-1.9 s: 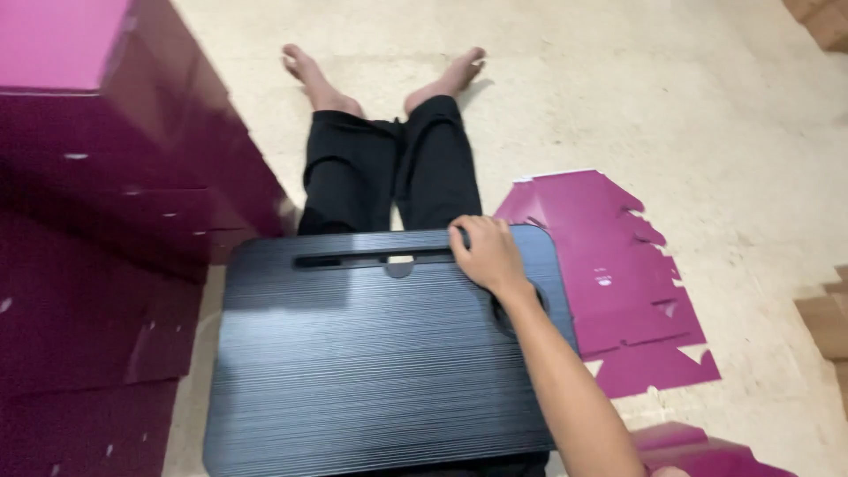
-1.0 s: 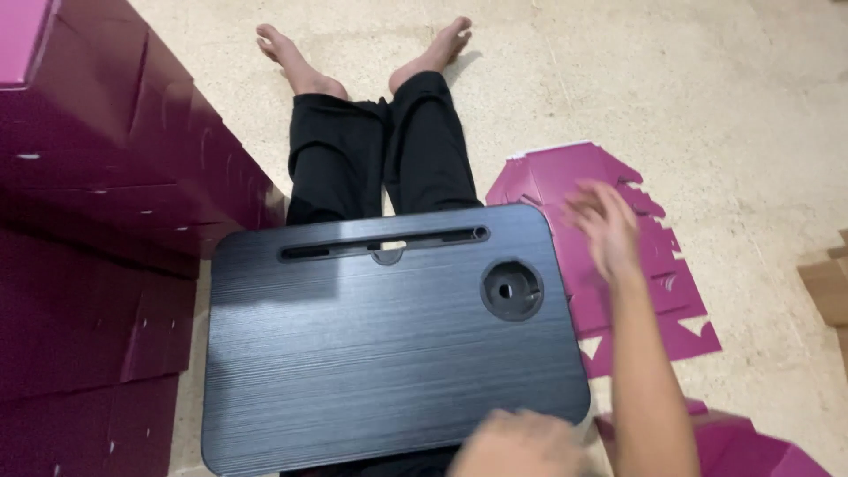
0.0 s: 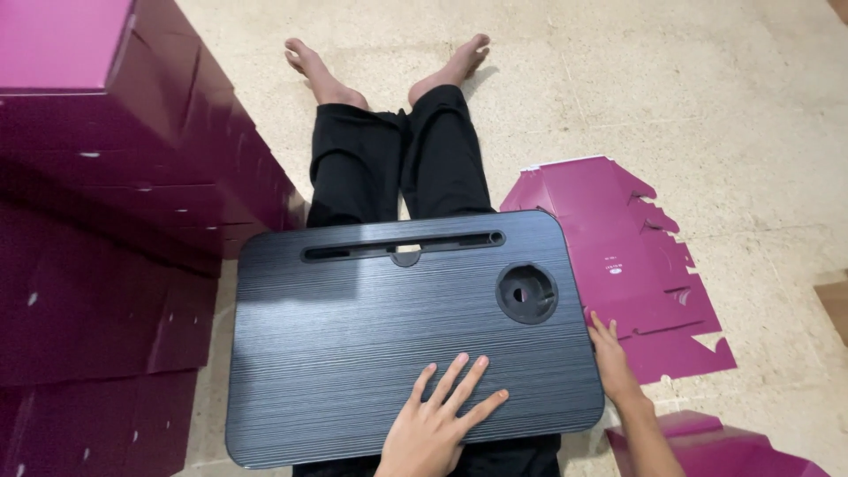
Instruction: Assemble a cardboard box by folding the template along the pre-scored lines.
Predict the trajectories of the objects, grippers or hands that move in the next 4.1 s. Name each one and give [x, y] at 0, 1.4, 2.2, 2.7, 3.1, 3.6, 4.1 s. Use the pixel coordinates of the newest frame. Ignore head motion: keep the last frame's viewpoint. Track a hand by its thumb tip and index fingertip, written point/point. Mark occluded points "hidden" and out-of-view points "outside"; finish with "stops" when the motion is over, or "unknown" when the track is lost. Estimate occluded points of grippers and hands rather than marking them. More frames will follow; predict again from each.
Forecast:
magenta and white cardboard box template: [613, 269] [702, 189] [437, 371] [390, 385] [403, 380] stops
left hand: [461, 425]/[508, 389] [452, 419]/[472, 354] [397, 434]/[374, 391] [407, 388]/[395, 344] [440, 404]/[424, 330] [439, 396]/[424, 329] [439, 389]/[423, 326]
right hand: [583, 350]/[581, 313] [765, 299]/[758, 279] [508, 356]/[509, 318] [441, 382]/[450, 329] [435, 297]/[443, 266] [413, 259]/[425, 219] [415, 261]/[419, 230]

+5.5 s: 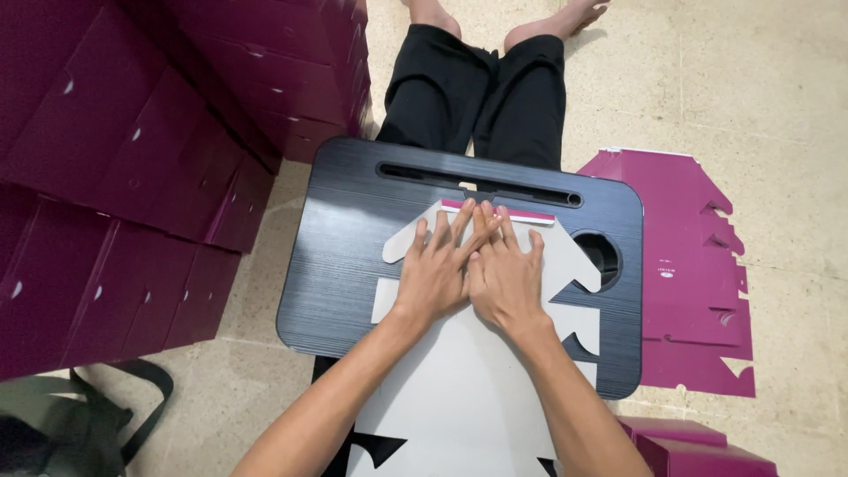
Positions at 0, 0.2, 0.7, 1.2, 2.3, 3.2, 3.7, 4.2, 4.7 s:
left hand: [475, 259]/[497, 219] [481, 258]/[497, 215] [489, 260]/[465, 208] [540, 267]/[526, 217] [487, 271]/[485, 234] [508, 261]/[496, 216] [509, 268]/[510, 223] [517, 275]/[518, 231] [521, 276]/[521, 239]
right hand: [477, 257]/[476, 211] [483, 248]/[488, 213] [533, 253]/[535, 217] [540, 256]/[537, 219] [538, 265]/[558, 228] [505, 292]/[530, 263] [552, 296]/[574, 257] [538, 298]/[601, 240] [543, 251]/[601, 192]

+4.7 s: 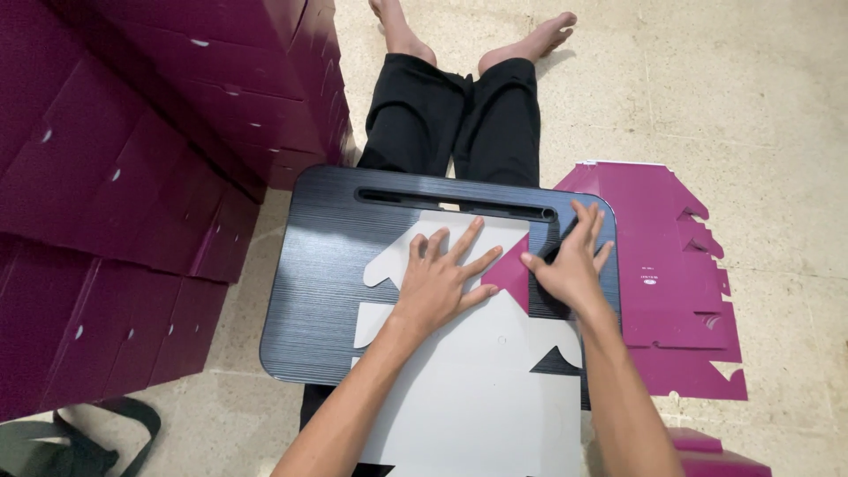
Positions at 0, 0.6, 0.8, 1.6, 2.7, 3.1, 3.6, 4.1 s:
left hand: [501, 286]/[500, 250] [501, 287]/[502, 246] [500, 288]/[501, 248] [485, 273]/[482, 231] [381, 272]/[372, 244] [372, 264]/[385, 249] [445, 285]/[452, 280] [429, 294]/[408, 236]
right hand: [522, 261]/[573, 202] [523, 287]/[557, 230] [522, 307]/[553, 249] [482, 313]/[485, 285] [460, 318]/[431, 280] [444, 314]/[418, 285] [456, 292]/[464, 253] [451, 295]/[453, 265]

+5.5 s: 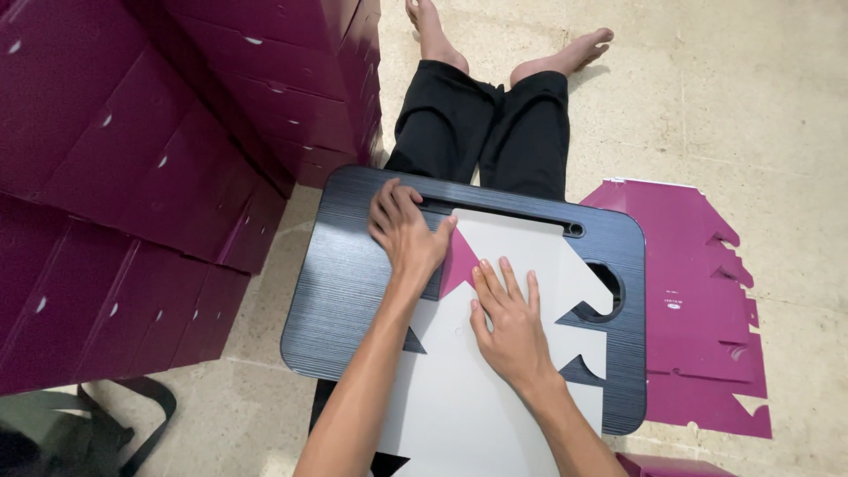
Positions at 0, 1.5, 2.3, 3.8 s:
left hand: [452, 224]/[418, 204] [470, 273]/[460, 234] [411, 291]/[427, 290] [463, 336]/[475, 295]
right hand: [472, 300]/[471, 269] [579, 291]/[594, 294] [619, 317]/[609, 314] [577, 335]/[582, 317]

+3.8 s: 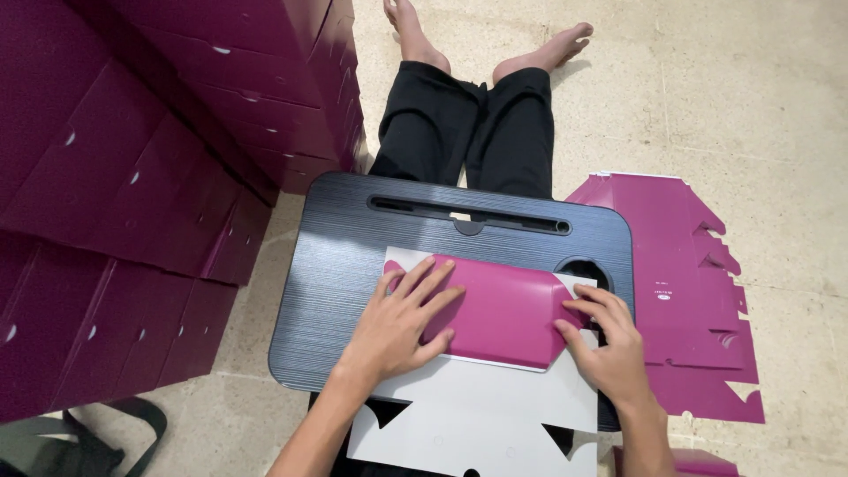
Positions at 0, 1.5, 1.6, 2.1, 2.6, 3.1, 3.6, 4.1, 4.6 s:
left hand: [449, 329]/[460, 288] [468, 347]/[481, 309] [468, 348]/[480, 312] [470, 340]/[467, 289] [473, 338]/[464, 282] stops
right hand: [563, 323]/[566, 305] [458, 255]/[460, 215] [441, 254]/[444, 209] [430, 256]/[439, 205] [443, 252]/[462, 201] [522, 266]/[542, 202] [520, 269]/[554, 199] [435, 256]/[456, 189] [520, 265]/[547, 211]

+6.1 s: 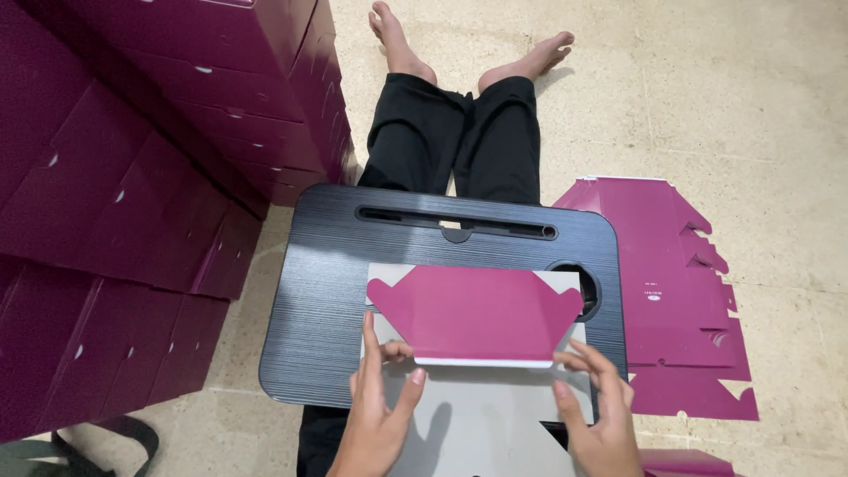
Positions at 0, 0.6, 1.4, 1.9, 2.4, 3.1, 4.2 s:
magenta and white cardboard box template: [477, 371] [472, 346] stops
left hand: [418, 369]/[368, 313] [441, 274]/[429, 232] [516, 357]/[526, 313] [515, 348]/[531, 315] [495, 312]/[503, 289] [486, 315]/[504, 297] [488, 314]/[503, 296]
right hand: [560, 385]/[574, 341] [541, 382]/[527, 352] [590, 334]/[589, 314] [586, 336]/[584, 309] [506, 348]/[503, 312] [527, 317]/[580, 250] [528, 323]/[564, 251]

